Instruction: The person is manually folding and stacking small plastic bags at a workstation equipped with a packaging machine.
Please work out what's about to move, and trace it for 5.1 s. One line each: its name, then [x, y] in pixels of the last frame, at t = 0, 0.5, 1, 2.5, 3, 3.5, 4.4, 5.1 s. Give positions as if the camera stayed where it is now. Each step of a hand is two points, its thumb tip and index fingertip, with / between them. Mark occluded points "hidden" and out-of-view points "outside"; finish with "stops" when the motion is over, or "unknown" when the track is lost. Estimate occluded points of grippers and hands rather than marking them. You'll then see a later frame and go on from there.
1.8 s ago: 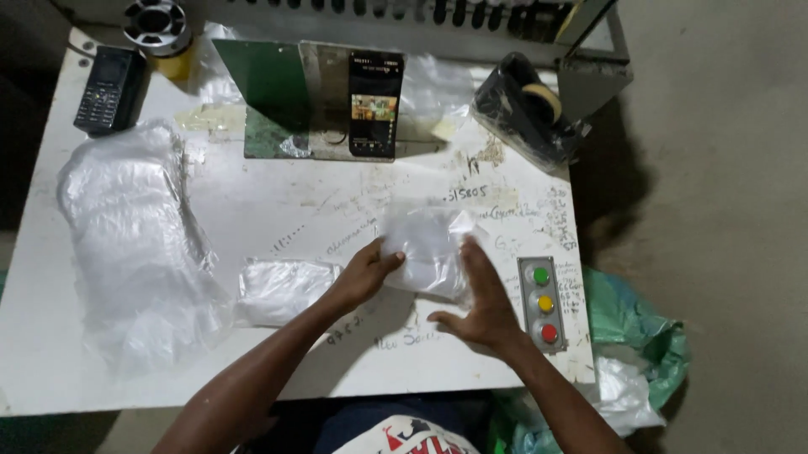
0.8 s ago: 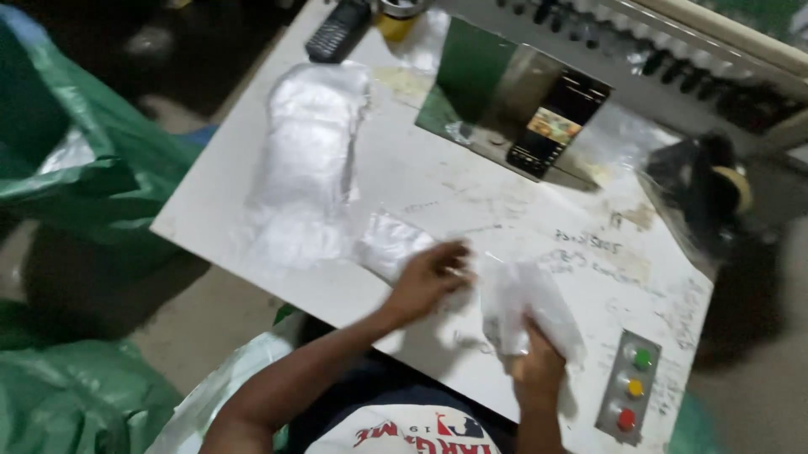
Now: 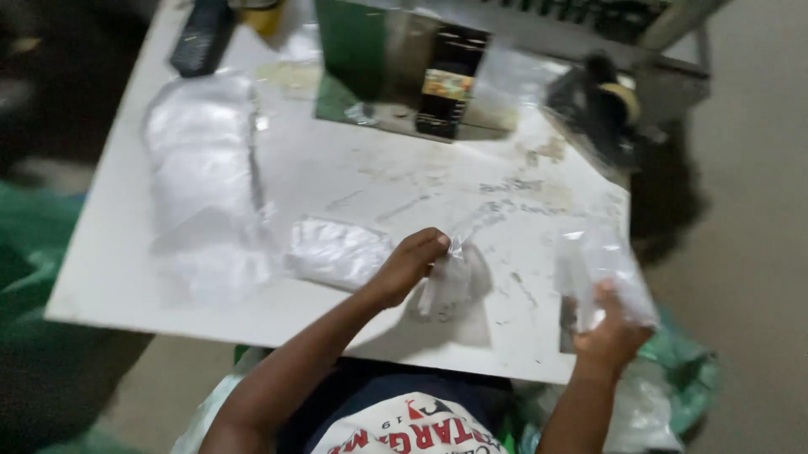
folded bundle of clear plastic bags: [606, 277] [507, 287] [501, 285] [484, 239] [472, 273] [473, 292] [462, 310] [454, 344]
left hand: [446, 238]/[438, 255] [457, 247]/[445, 229] [492, 258]/[478, 254] [508, 303]/[513, 294] [481, 263]/[483, 235] [452, 303]/[458, 254] [443, 282]/[445, 272] [444, 310]/[443, 306]
right hand: [602, 283]/[615, 298] [526, 317]/[512, 274] [493, 308]/[489, 280] [518, 252]/[502, 268] [565, 235]/[593, 218] [425, 264]/[443, 223] [497, 297]/[501, 285] [466, 316]/[474, 317]

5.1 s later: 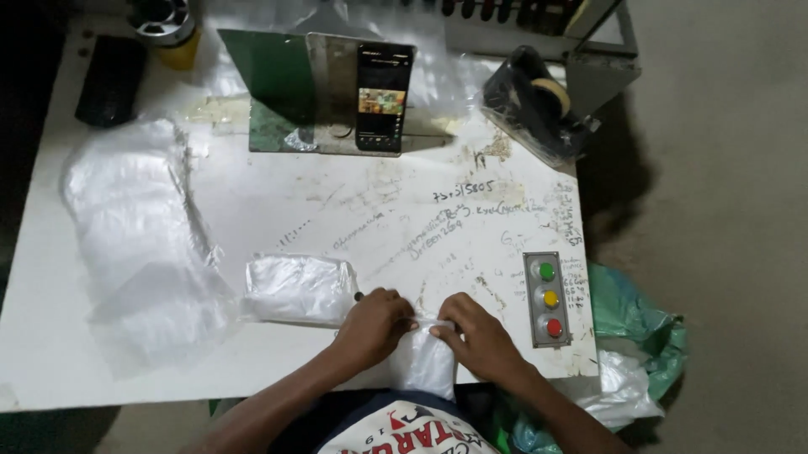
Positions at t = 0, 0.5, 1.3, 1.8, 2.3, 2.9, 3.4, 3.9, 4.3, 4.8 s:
folded bundle of clear plastic bags: [425, 357] [412, 333] [391, 236] [407, 252] [445, 328] hidden hidden hidden hidden hidden
folded packet of clear plastic bags: [299, 289] [299, 289] [299, 289] [299, 289] [299, 289] [377, 306] [407, 297] [398, 307] [407, 344] [404, 353]
left hand: [413, 323]/[411, 320] [402, 313]/[394, 320] [406, 256]/[401, 253] [428, 283]/[427, 287] [435, 303]/[439, 304] [364, 309]/[367, 312] [439, 302]/[432, 272] [375, 279]/[378, 262] [385, 310]/[392, 293] [397, 329]/[385, 335]
right hand: [433, 328]/[442, 326] [476, 304]/[452, 287] [602, 130]/[603, 136] [495, 230]/[485, 234] [448, 331]/[447, 301] [559, 348]/[583, 325] [375, 339]/[375, 279] [407, 282]/[398, 271] [404, 317]/[408, 295] [418, 325]/[419, 329]

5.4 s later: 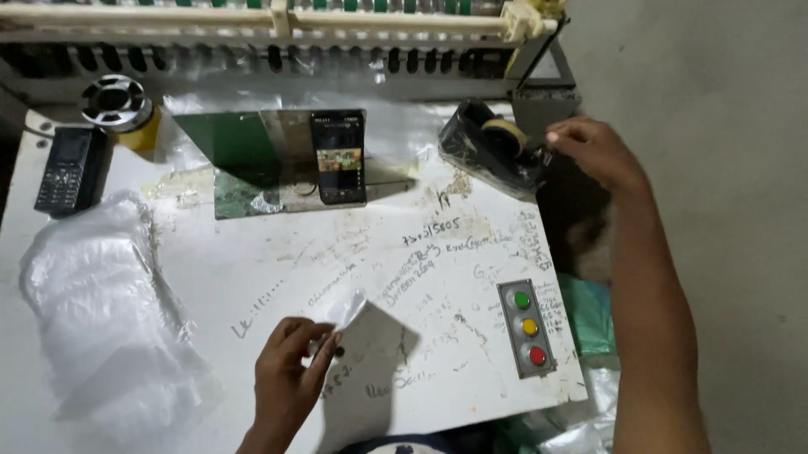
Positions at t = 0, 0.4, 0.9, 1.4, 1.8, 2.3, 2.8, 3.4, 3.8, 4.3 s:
folded packet of clear plastic bags: [338, 313] [373, 302] [386, 311] [355, 306] [365, 329] [396, 373] [328, 251] stops
bundle of clear plastic bags: hidden hidden hidden hidden hidden hidden hidden [201, 95] [126, 199] [264, 394]
bundle of clear plastic bags: hidden hidden hidden hidden hidden hidden hidden [382, 96] [410, 224] [417, 245]
black tape dispenser: [492, 149] [492, 149] [492, 149] [492, 149] [492, 149] [492, 149] [492, 149] [492, 149] [492, 149] [477, 128]
left hand: [335, 338]/[333, 333] [391, 330]/[384, 336] [367, 314]/[368, 315] [373, 332]/[372, 333] [378, 348]/[379, 352] [366, 348]/[367, 360] [96, 153]/[135, 197] [208, 102]/[208, 101] [126, 210]/[99, 216] [243, 406]/[244, 364]
right hand: [550, 138]/[548, 140] [510, 241]/[508, 241] [414, 333]/[403, 325] [377, 320]/[398, 305] [397, 345]/[404, 307] [395, 366]/[390, 330] [402, 152]/[435, 153] [372, 129]/[401, 111] [419, 293]/[426, 215] [481, 158]/[519, 141]

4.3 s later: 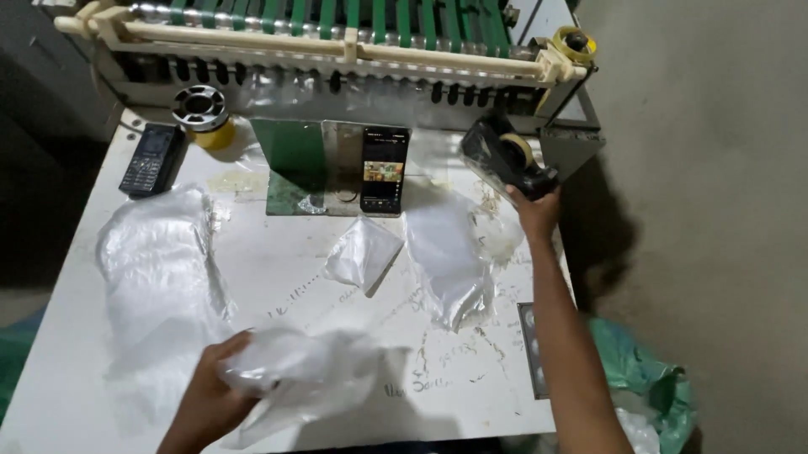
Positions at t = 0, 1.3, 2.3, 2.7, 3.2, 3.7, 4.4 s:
bundle of clear plastic bags: [300, 370] [403, 353] [360, 334] [394, 340] [407, 366] [419, 364] [388, 368]
left hand: [282, 376]/[286, 340] [374, 349]/[373, 330] [352, 356]/[353, 346] [355, 357]/[341, 321] [186, 371]/[189, 373] [336, 335]/[360, 341] [364, 360]/[355, 365]
right hand: [509, 186]/[545, 174] [395, 314]/[387, 303] [364, 351]/[365, 346] [396, 355]/[399, 345] [413, 381]/[408, 351] [411, 391]/[414, 355] [402, 383]/[399, 356]

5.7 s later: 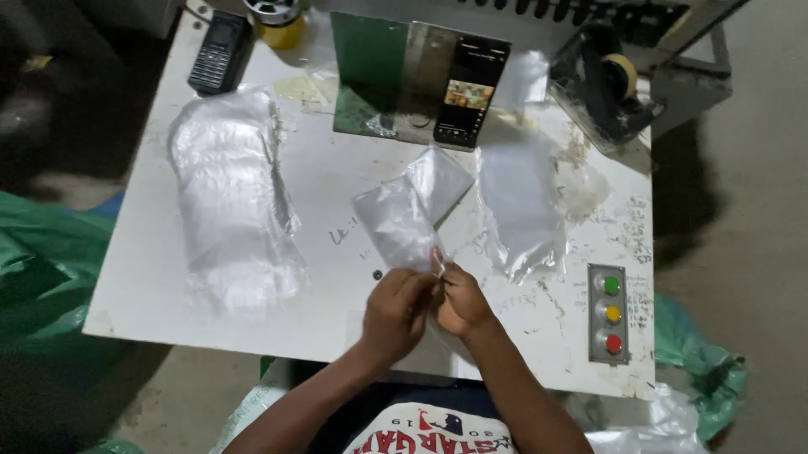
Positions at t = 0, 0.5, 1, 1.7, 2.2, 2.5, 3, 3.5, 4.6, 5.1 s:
bundle of clear plastic bags: [399, 224] [348, 225] stops
bundle of clear plastic bags: [520, 208] [520, 208] [504, 206] [495, 284] [550, 277] [507, 258] [509, 259] [509, 286] [678, 315] [549, 309]
left hand: [436, 289]/[438, 281] [397, 315]/[405, 291] [396, 320]/[398, 307] [498, 261]/[473, 254] [526, 275]/[529, 258] [470, 295]/[468, 285] [497, 231]/[461, 203] [500, 279]/[497, 288] [477, 261]/[507, 276] [468, 267]/[466, 272]
right hand: [434, 255]/[422, 266] [559, 205]/[545, 184] [507, 194]/[543, 178] [548, 268]/[518, 262] [544, 278]/[552, 264] [521, 322]/[541, 302] [504, 281]/[504, 257] [498, 318]/[498, 283] [669, 323]/[700, 315] [544, 325]/[548, 293]

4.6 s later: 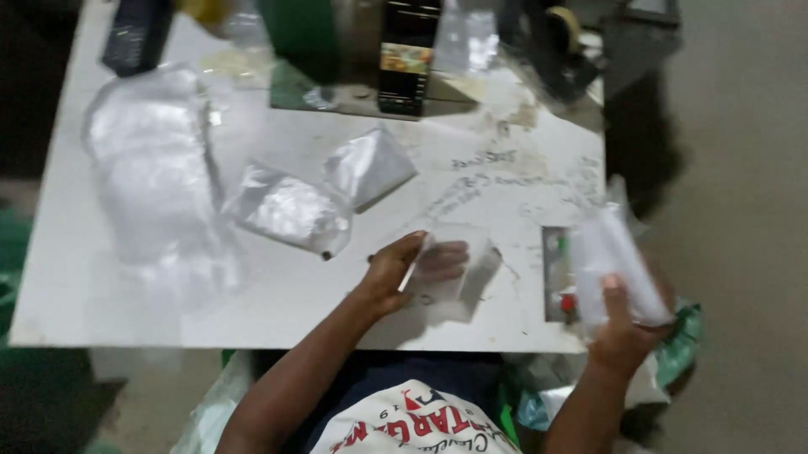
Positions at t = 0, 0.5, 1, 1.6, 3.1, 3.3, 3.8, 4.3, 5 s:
bundle of clear plastic bags: [615, 267] [492, 274] [489, 280] [496, 268] [467, 229] [446, 253] [458, 252] [440, 249] [422, 297]
single clear plastic bag: hidden hidden hidden hidden hidden hidden [605, 178] [414, 163] [414, 163]
left hand: [424, 232]/[454, 245] [416, 240]/[416, 246] [447, 275]/[432, 266] [463, 263]/[483, 252] [471, 297]/[482, 294] [457, 257]/[472, 230] [461, 242]/[464, 214] [446, 275]/[452, 235] [417, 277]/[412, 254]
right hand: [612, 276]/[642, 266] [494, 291]/[495, 259] [493, 288]/[492, 270] [497, 266]/[495, 261] [493, 236]/[462, 237] [464, 235]/[445, 243] [516, 205]/[555, 169] [521, 188]/[503, 172] [432, 293]/[443, 265]

